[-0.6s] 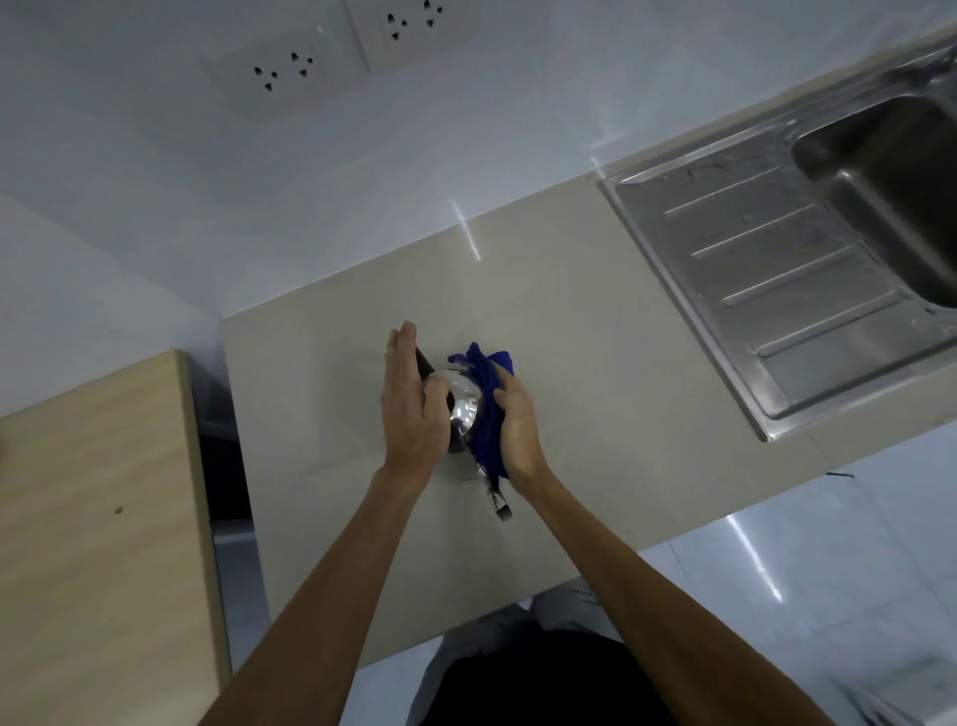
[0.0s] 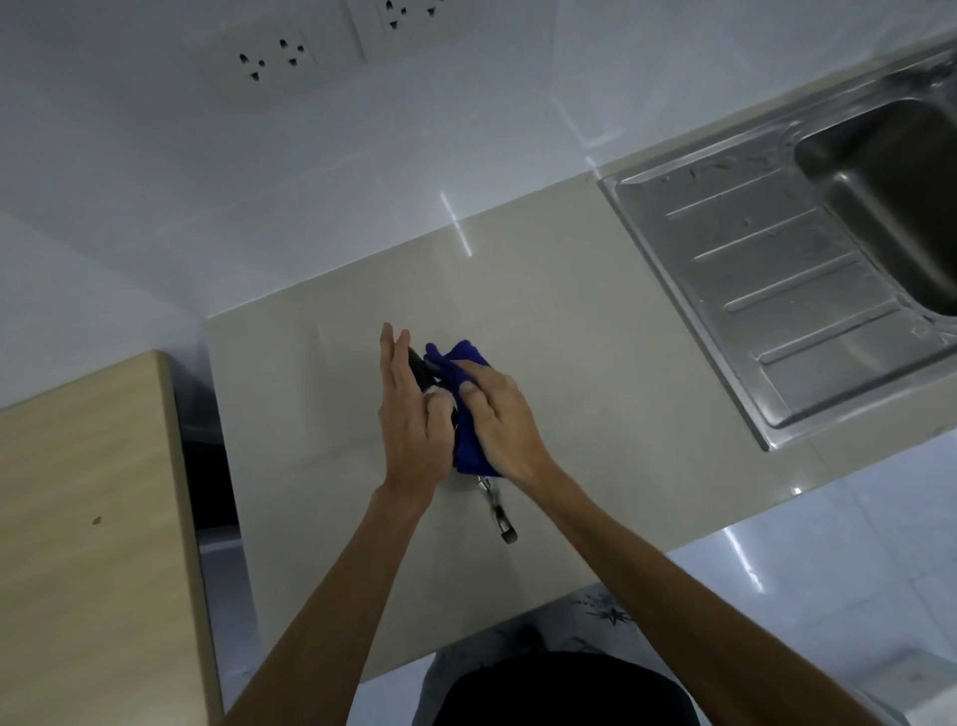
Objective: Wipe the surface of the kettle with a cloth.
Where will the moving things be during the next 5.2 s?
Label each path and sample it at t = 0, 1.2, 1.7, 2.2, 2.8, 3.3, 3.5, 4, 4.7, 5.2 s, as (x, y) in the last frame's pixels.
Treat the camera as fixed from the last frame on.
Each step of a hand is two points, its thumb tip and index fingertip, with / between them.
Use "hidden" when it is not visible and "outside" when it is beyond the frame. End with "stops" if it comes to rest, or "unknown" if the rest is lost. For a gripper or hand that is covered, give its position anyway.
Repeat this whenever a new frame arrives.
stainless steel gooseneck kettle: (447, 416) (458, 417) (471, 421) (473, 422) (476, 424) (474, 424) (471, 423) (470, 446) (461, 457) (451, 461)
blue cloth: (467, 407) (475, 388) (484, 383) (507, 401) (493, 384) (494, 394) (493, 405) (532, 444) (701, 433) (701, 472)
left hand: (432, 390)/(399, 334) (432, 393)/(404, 335) (435, 394)/(412, 340) (436, 394)/(418, 352) (437, 395)/(420, 349) (437, 396)/(418, 350) (435, 394)/(419, 352) (437, 389)/(428, 367) stops
right hand: (471, 382)/(450, 365) (490, 389)/(457, 374) (483, 372)/(455, 373) (510, 402)/(496, 387) (490, 363)/(470, 387) (482, 369)/(465, 391) (489, 377)/(470, 374) (529, 385)/(511, 379) (675, 437)/(677, 400) (565, 486)/(572, 407)

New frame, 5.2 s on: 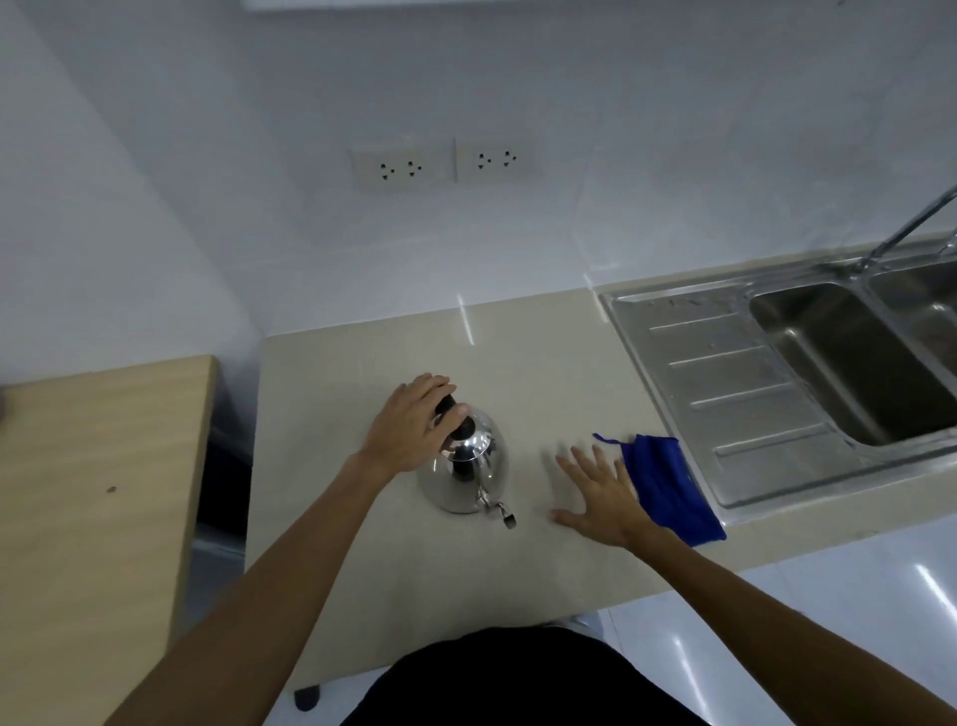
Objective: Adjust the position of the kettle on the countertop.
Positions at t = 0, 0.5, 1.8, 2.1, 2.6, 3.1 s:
stainless steel gooseneck kettle: (462, 461) (449, 458) (404, 404) (392, 359) stops
left hand: (467, 406)/(450, 391) (408, 416)/(411, 400) (355, 413)/(350, 399) (344, 371)/(338, 359) (343, 358)/(341, 349) (358, 363)/(340, 344)
right hand: (546, 511)/(560, 453) (491, 499)/(501, 466) (453, 376)/(453, 376) (437, 334)/(438, 333) (440, 333)/(438, 336) (444, 355)/(465, 335)

